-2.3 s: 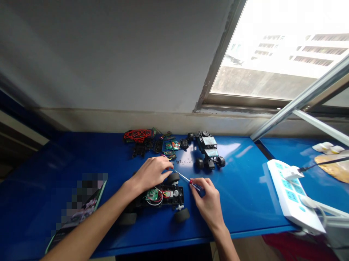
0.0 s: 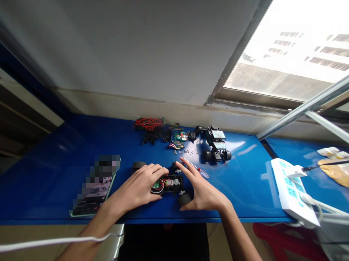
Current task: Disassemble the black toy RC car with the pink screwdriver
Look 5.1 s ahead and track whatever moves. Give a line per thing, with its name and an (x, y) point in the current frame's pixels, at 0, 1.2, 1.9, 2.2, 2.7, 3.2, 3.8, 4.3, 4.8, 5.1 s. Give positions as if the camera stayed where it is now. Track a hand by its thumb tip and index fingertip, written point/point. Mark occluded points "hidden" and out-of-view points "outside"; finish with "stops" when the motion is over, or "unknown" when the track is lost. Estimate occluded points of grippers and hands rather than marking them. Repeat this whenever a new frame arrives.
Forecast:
black toy wheel with white knuckle: (185, 199) (195, 188) (180, 177) (173, 161) (179, 155) (169, 154) (158, 145) (158, 143) stops
black toy wheel with white knuckle: (177, 166) (181, 162) (173, 146) (159, 146) (153, 153) (135, 148) (139, 153) (139, 154) (144, 151) (155, 151)
thin black steering link: hidden (188, 173) (181, 161) (169, 151) (166, 149) hidden hidden hidden (157, 149) (168, 148)
left hand: (160, 193)/(168, 176) (181, 166)/(186, 162) (183, 158)/(176, 139) (173, 149)/(165, 134) (167, 150)/(163, 133) (149, 148)/(144, 134) (148, 153)/(147, 141) (150, 153)/(147, 141) (159, 149)/(154, 142) (164, 154)/(160, 144)
right hand: (183, 211)/(178, 163) (196, 192)/(192, 187) (188, 180)/(174, 173) (179, 169)/(185, 150) (174, 160)/(176, 151) (168, 157)/(171, 150) (164, 145)/(159, 140) (164, 143)/(159, 138) (160, 155)/(162, 154) (175, 148)/(175, 148)

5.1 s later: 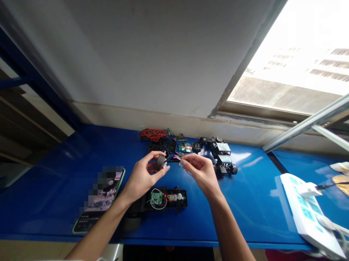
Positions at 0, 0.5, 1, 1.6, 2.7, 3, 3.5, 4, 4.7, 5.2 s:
black toy wheel with white knuckle: (161, 163) (168, 169) (168, 172) (158, 167) (160, 167) (161, 166) (163, 166) stops
thin black steering link: (174, 162) (180, 167) (179, 169) (183, 169) (181, 172) (181, 171) (180, 168) (170, 169) (154, 166) (155, 165)
left hand: (170, 167)/(165, 156) (170, 174)/(178, 163) (169, 177)/(178, 169) (165, 169)/(165, 164) (160, 174)/(164, 164) (163, 173)/(165, 165) (168, 172)/(170, 162) (169, 174)/(171, 176) (156, 168)/(153, 166) (157, 164)/(154, 165)
right hand: (181, 161)/(181, 161) (186, 165)/(185, 167) (185, 167)/(184, 170) (189, 168)/(189, 170) (188, 170)/(187, 172) (186, 170)/(186, 171) (187, 170)/(187, 171) (174, 166)/(174, 165) (177, 167)/(177, 166) (180, 168)/(180, 167)

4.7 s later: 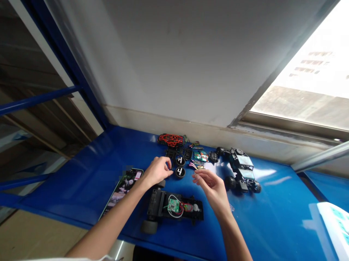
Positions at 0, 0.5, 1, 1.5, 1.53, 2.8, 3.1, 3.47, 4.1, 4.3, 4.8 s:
black RC car chassis: (174, 207) (174, 207) (179, 207) (181, 207) (181, 207) (173, 206) stops
small white gear: (196, 207) (196, 207) (196, 207) (196, 207) (196, 207) (189, 180) (188, 181) (188, 180) (187, 171) stops
left hand: (172, 173)/(170, 171) (174, 169)/(170, 170) (193, 223)/(196, 198) (185, 217)/(194, 200) (185, 217)/(194, 200) (182, 185)/(185, 176) (186, 182)/(191, 176) (187, 182)/(190, 179) (182, 178)/(185, 169) (180, 177)/(184, 171) (186, 179)/(190, 175)
right hand: (196, 176)/(195, 174) (199, 177)/(198, 176) (227, 191)/(225, 188) (208, 208)/(207, 213) (206, 208)/(206, 213) (191, 184)/(188, 184) (193, 184)/(188, 184) (192, 183)/(188, 183) (189, 170)/(188, 173) (189, 170)/(188, 172) (192, 170)/(190, 171)

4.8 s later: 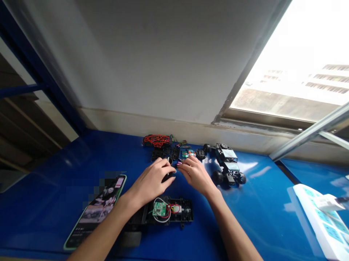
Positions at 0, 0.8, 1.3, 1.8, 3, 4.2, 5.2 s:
black RC car chassis: (160, 210) (187, 212) (163, 209) stops
left hand: (173, 178)/(177, 174) (194, 233)/(203, 204) (181, 172)/(173, 182) (179, 174)/(173, 185) (182, 182)/(181, 188) (182, 183)/(181, 187) (164, 182)/(164, 180)
right hand: (179, 169)/(177, 170) (208, 167)/(204, 165) (204, 169)/(200, 170) (206, 166)/(204, 176) (205, 166)/(204, 173) (204, 167)/(203, 174) (203, 168)/(201, 175)

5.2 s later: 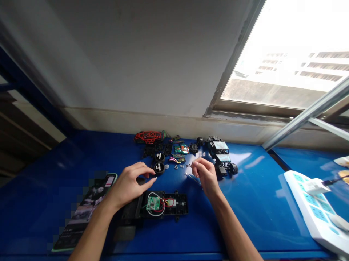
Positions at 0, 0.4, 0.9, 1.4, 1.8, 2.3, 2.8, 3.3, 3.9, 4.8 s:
left hand: (155, 178)/(155, 177) (152, 160)/(154, 162) (150, 168)/(150, 165) (153, 155)/(155, 151) (157, 151)/(156, 150) (159, 152)/(156, 151) (156, 151)/(154, 149) (158, 152)/(156, 151) (158, 154)/(156, 152) (153, 147)/(153, 143)
right hand: (194, 162)/(193, 169) (179, 167)/(180, 172) (160, 170)/(155, 170) (158, 171)/(154, 170) (160, 168)/(161, 167) (165, 162)/(169, 163) (164, 163)/(167, 163) (165, 160)/(169, 161) (166, 160)/(170, 162) (165, 156)/(166, 157)

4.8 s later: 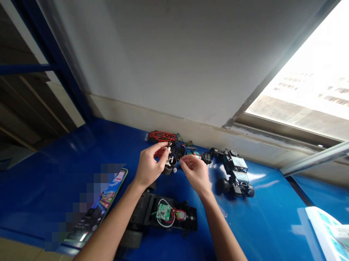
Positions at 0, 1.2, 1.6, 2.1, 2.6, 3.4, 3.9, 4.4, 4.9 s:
black toy wheel with white knuckle: (172, 159) (188, 153) (191, 160) (192, 160) (192, 160) (198, 158) (197, 163) (195, 167) (198, 163)
black toy wheel with white knuckle: (167, 169) (165, 184) (167, 189) (167, 190) (168, 189) (171, 176) (167, 169) (168, 171) (171, 175)
thin black steering link: (168, 150) (177, 165) (184, 169) (185, 169) (184, 168) (185, 164) (182, 163) stops
left hand: (170, 150)/(170, 146) (183, 165)/(182, 162) (188, 173)/(185, 172) (188, 174)/(184, 171) (188, 172)/(185, 168) (184, 167)/(182, 154) (179, 159)/(177, 150) (180, 160)/(178, 150) (182, 164)/(180, 151)
right hand: (179, 161)/(180, 163) (191, 162)/(194, 156) (195, 168)/(195, 164) (196, 168)/(193, 166) (195, 169)/(191, 165) (201, 166)/(199, 163) (193, 168)/(198, 159) (190, 170)/(196, 162) (196, 170)/(195, 160)

